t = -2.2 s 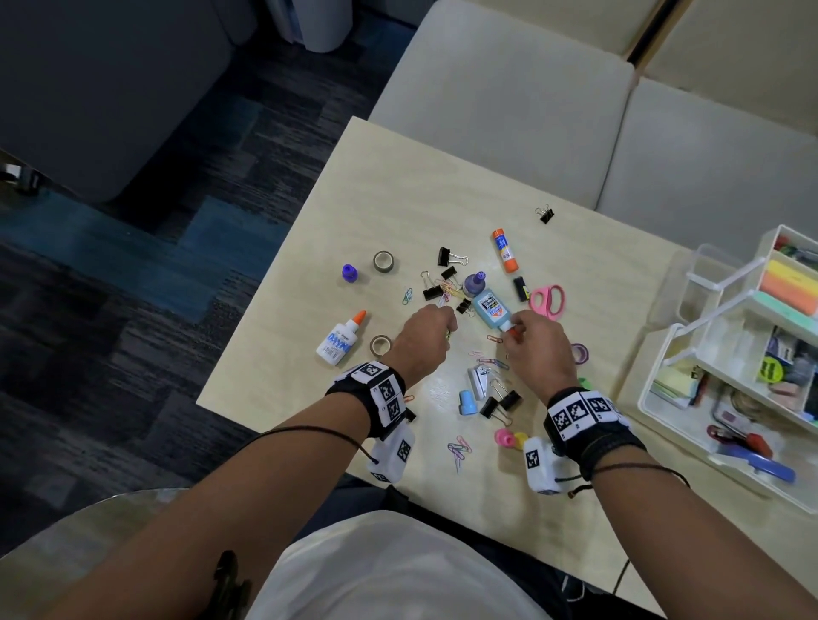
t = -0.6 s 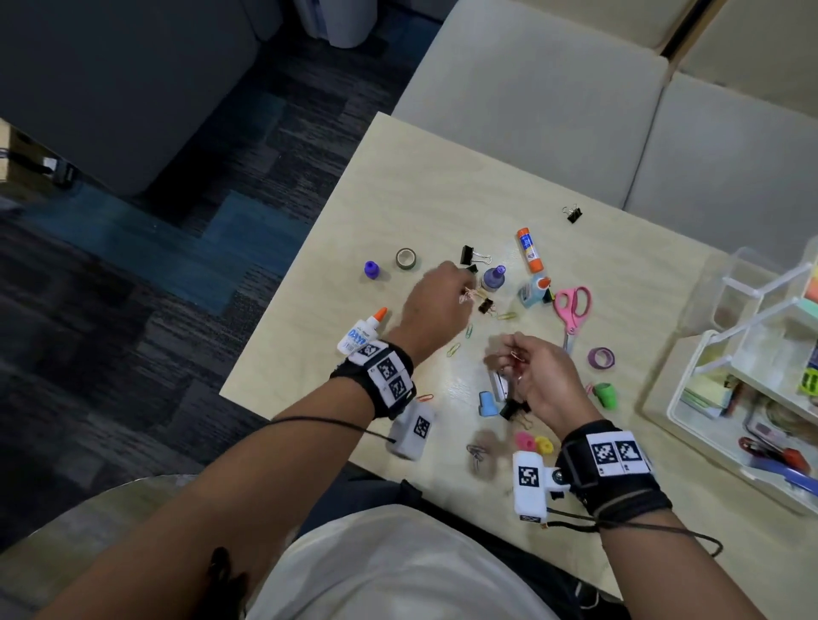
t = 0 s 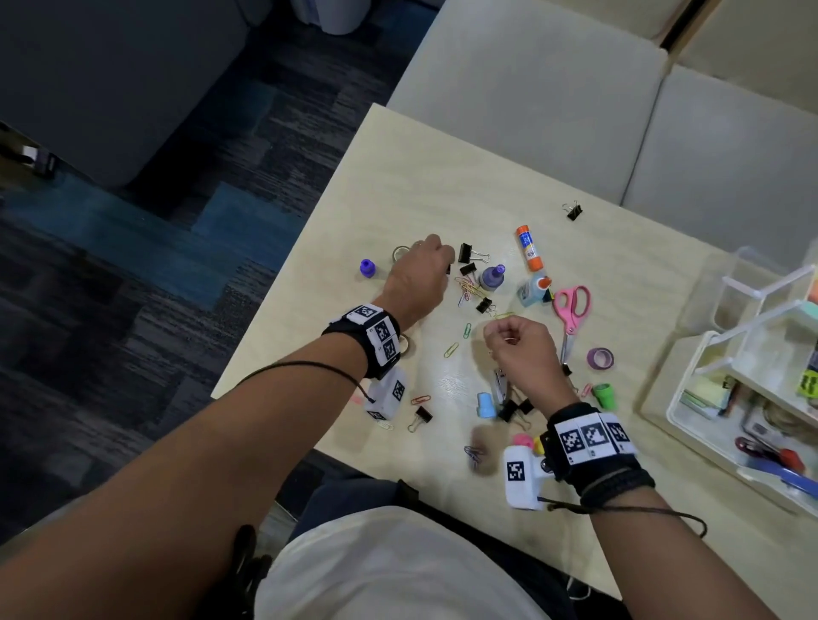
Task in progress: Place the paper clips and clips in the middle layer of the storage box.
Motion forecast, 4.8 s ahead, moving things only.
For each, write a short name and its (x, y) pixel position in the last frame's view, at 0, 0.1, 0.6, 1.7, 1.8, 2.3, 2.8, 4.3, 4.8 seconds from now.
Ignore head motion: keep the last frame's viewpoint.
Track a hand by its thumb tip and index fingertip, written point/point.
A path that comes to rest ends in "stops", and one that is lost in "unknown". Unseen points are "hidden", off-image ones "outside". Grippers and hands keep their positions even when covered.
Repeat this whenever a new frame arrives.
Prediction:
bunch of orange and yellow paper clips: (508, 364) (507, 364) (500, 366) hidden hidden (551, 367) (804, 440) (778, 368) (778, 368)
left hand: (440, 273)/(444, 263) (468, 290)/(461, 277) (464, 306)/(457, 317) (423, 299)/(422, 305) (427, 303)/(422, 309) (463, 314)/(463, 316) (741, 384)/(739, 383) (500, 379)/(511, 378) (446, 379)/(455, 378)
right hand: (489, 331)/(485, 335) (495, 336)/(486, 338) (503, 347)/(484, 355) (506, 323)/(508, 326) (508, 324)/(510, 330) (544, 349)/(535, 356) outside/(809, 409) (619, 400)/(612, 387) (576, 401)/(590, 413)

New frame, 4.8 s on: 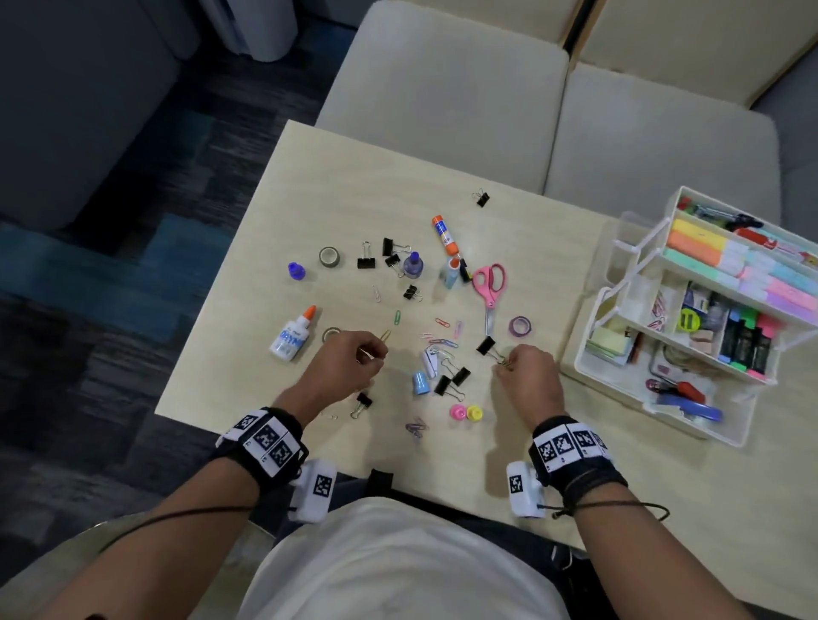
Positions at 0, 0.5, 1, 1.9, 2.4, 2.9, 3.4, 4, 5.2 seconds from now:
bunch of pink and red paper clips: hidden hidden hidden (489, 336) (522, 339) (560, 343) (604, 347) (706, 338) (660, 312)
left hand: (377, 363)/(384, 360) (424, 337)/(439, 322) (439, 332)/(441, 322) (477, 345)/(474, 348) (376, 293)/(359, 296) (368, 296)/(365, 305) (510, 326)/(502, 326) (670, 320)/(674, 317) (468, 337)/(472, 330)
right hand: (501, 368)/(513, 376) (499, 383)/(505, 379) (500, 379)/(501, 372) (496, 315)/(471, 324) (456, 330)/(461, 336) (460, 326)/(461, 334) (616, 324)/(612, 330) (723, 324)/(706, 316) (578, 336)/(573, 337)

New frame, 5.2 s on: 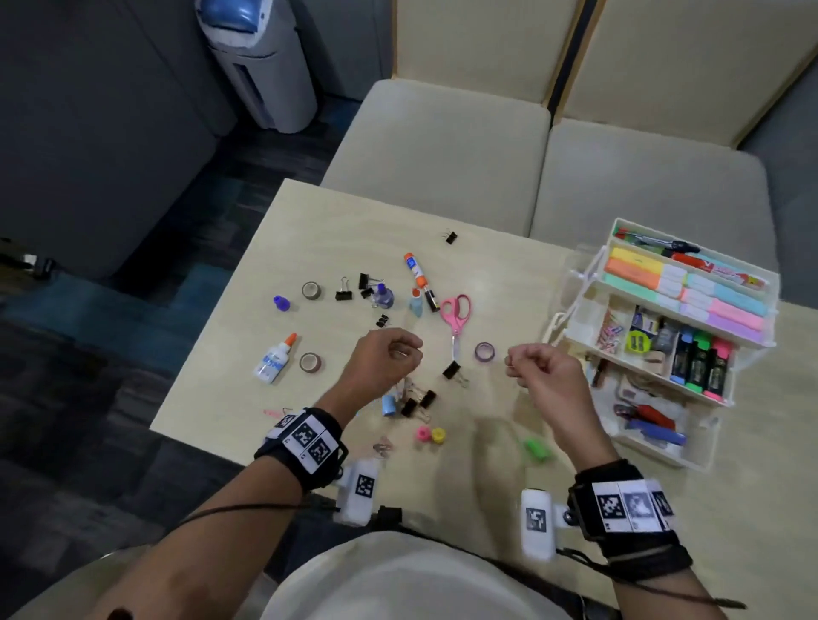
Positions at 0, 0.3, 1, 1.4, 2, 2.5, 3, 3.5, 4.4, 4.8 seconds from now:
bunch of pink and purple paper clips: (382, 447) (382, 447) (382, 447) (382, 447) (382, 447) (382, 447) (382, 447) (382, 447) (455, 416) (495, 399)
left hand: (420, 358)/(423, 351) (314, 386)/(320, 376) (281, 424)/(291, 411) (289, 405)/(290, 390) (296, 412)/(299, 402) (302, 397)/(292, 390) (334, 396)/(328, 393) (333, 405)/(323, 402) (345, 392)/(339, 398) (408, 356)/(403, 360)
right hand: (517, 354)/(511, 355) (407, 377)/(400, 374) (362, 371)/(361, 370) (349, 375)/(349, 377) (340, 382)/(344, 376) (375, 383)/(368, 385) (359, 371)/(336, 394) (385, 411)/(381, 420) (385, 431)/(390, 438) (498, 394)/(503, 403)

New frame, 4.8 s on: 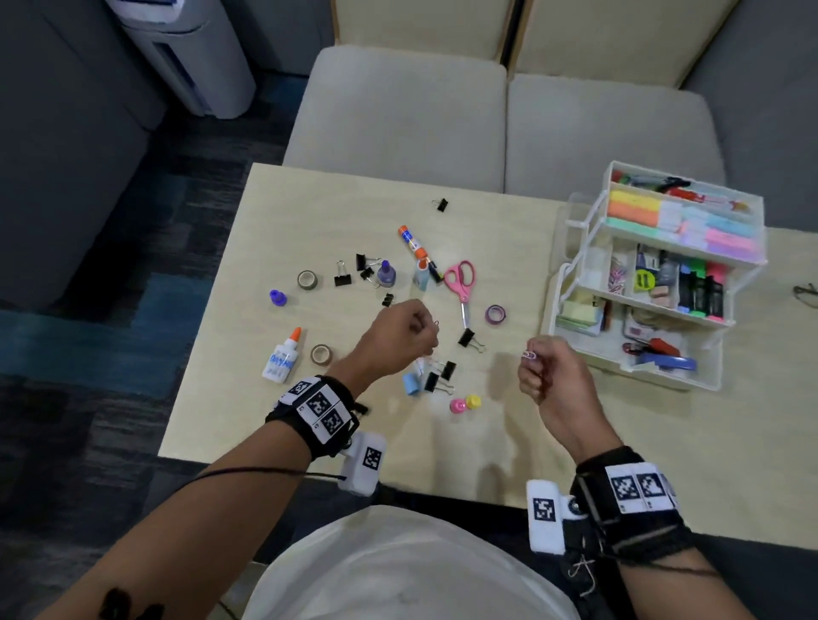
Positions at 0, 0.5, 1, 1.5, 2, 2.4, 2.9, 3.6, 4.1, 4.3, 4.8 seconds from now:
small black binder clip: (362, 409) (362, 409) (362, 409) (362, 409) (362, 409) (362, 409) (371, 412) (396, 411) (380, 414) (382, 424) (382, 424)
bunch of pink and purple paper clips: (529, 355) (701, 303) (648, 280) (631, 277) (614, 274) stops
left hand: (432, 329)/(427, 334) (620, 252)/(617, 256) (612, 279)/(616, 281) (525, 313)/(535, 312) (330, 388)/(336, 379) (321, 433)/(319, 410) (336, 433)/(345, 418) (330, 401)/(334, 399) (343, 422)/(343, 422) (345, 408)/(344, 408) (366, 367)/(367, 369)
right hand: (532, 350)/(542, 357) (709, 280)/(698, 273) (682, 259)/(649, 260) (650, 264)/(639, 259) (433, 372)/(427, 358) (370, 417)/(375, 385) (373, 411)/(371, 414) (388, 416)/(386, 413) (379, 408)/(388, 402) (408, 371)/(415, 364) (421, 364)/(425, 359)

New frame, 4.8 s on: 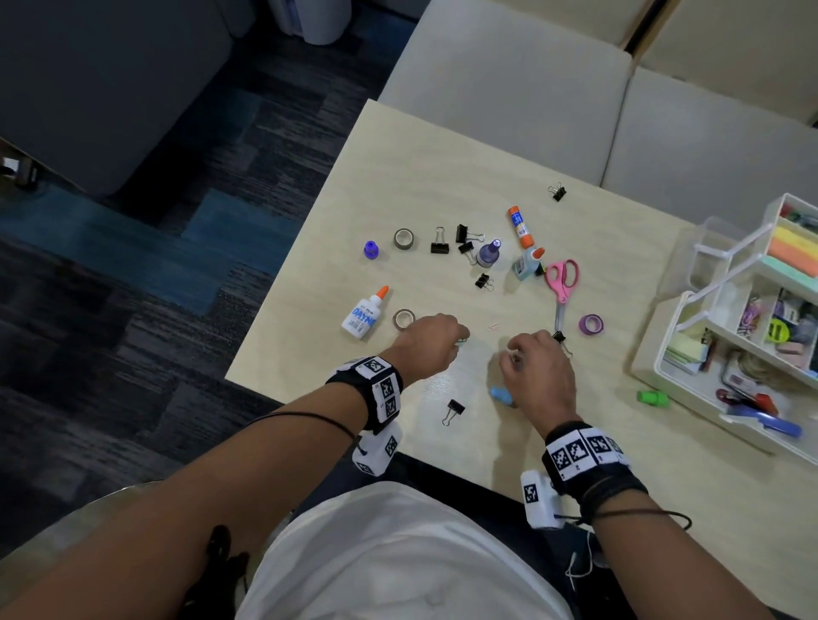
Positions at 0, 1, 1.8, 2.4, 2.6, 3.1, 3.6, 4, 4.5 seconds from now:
small light blue paint pot: (501, 395) (501, 395) (501, 395) (499, 404) (476, 363) (491, 399) (511, 417) (557, 430) (557, 423)
left hand: (448, 344)/(448, 346) (452, 340)/(449, 339) (482, 389)/(484, 369) (497, 415)/(509, 402) (476, 372)/(485, 361) (489, 410)/(504, 388) (455, 344)/(441, 325) (455, 337)/(446, 336) (582, 329)/(580, 329)
right hand: (508, 356)/(512, 352) (523, 321)/(518, 314) (527, 368)/(534, 394) (557, 401)/(543, 424) (561, 422)/(570, 420) (507, 423)/(518, 400) (513, 424)/(517, 414) (558, 436)/(560, 430) (645, 449)/(651, 459)

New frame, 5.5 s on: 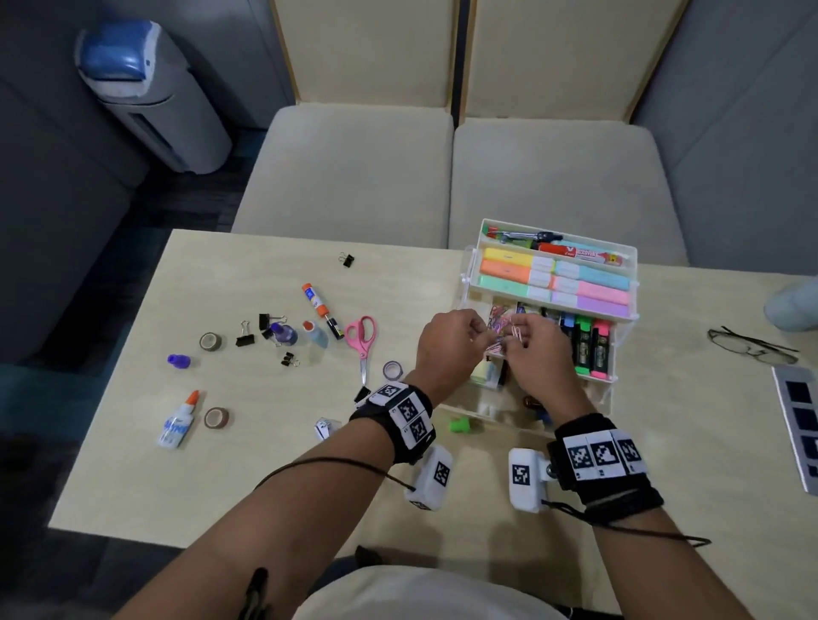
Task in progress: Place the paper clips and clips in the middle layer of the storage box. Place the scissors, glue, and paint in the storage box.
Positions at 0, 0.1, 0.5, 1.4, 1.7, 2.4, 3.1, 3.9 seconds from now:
purple tape roll: (392, 371) (392, 371) (384, 371) (362, 371) (301, 379) (279, 382) (440, 332) (464, 308)
dark gray tape roll: (210, 341) (210, 341) (210, 341) (210, 341) (210, 341) (213, 342) (323, 360) (463, 339)
left hand: (494, 332)/(483, 338) (486, 336)/(482, 341) (394, 380)/(400, 377) (221, 419)/(232, 402) (213, 424)/(229, 410) (207, 349)/(200, 333) (328, 369)/(317, 363) (460, 348)/(446, 336)
right hand: (513, 335)/(510, 318) (517, 338)/(509, 316) (493, 335)/(485, 321) (362, 375)/(366, 369) (313, 385)/(315, 374) (313, 394)/(314, 369) (460, 335)/(463, 338) (493, 344)/(494, 335)

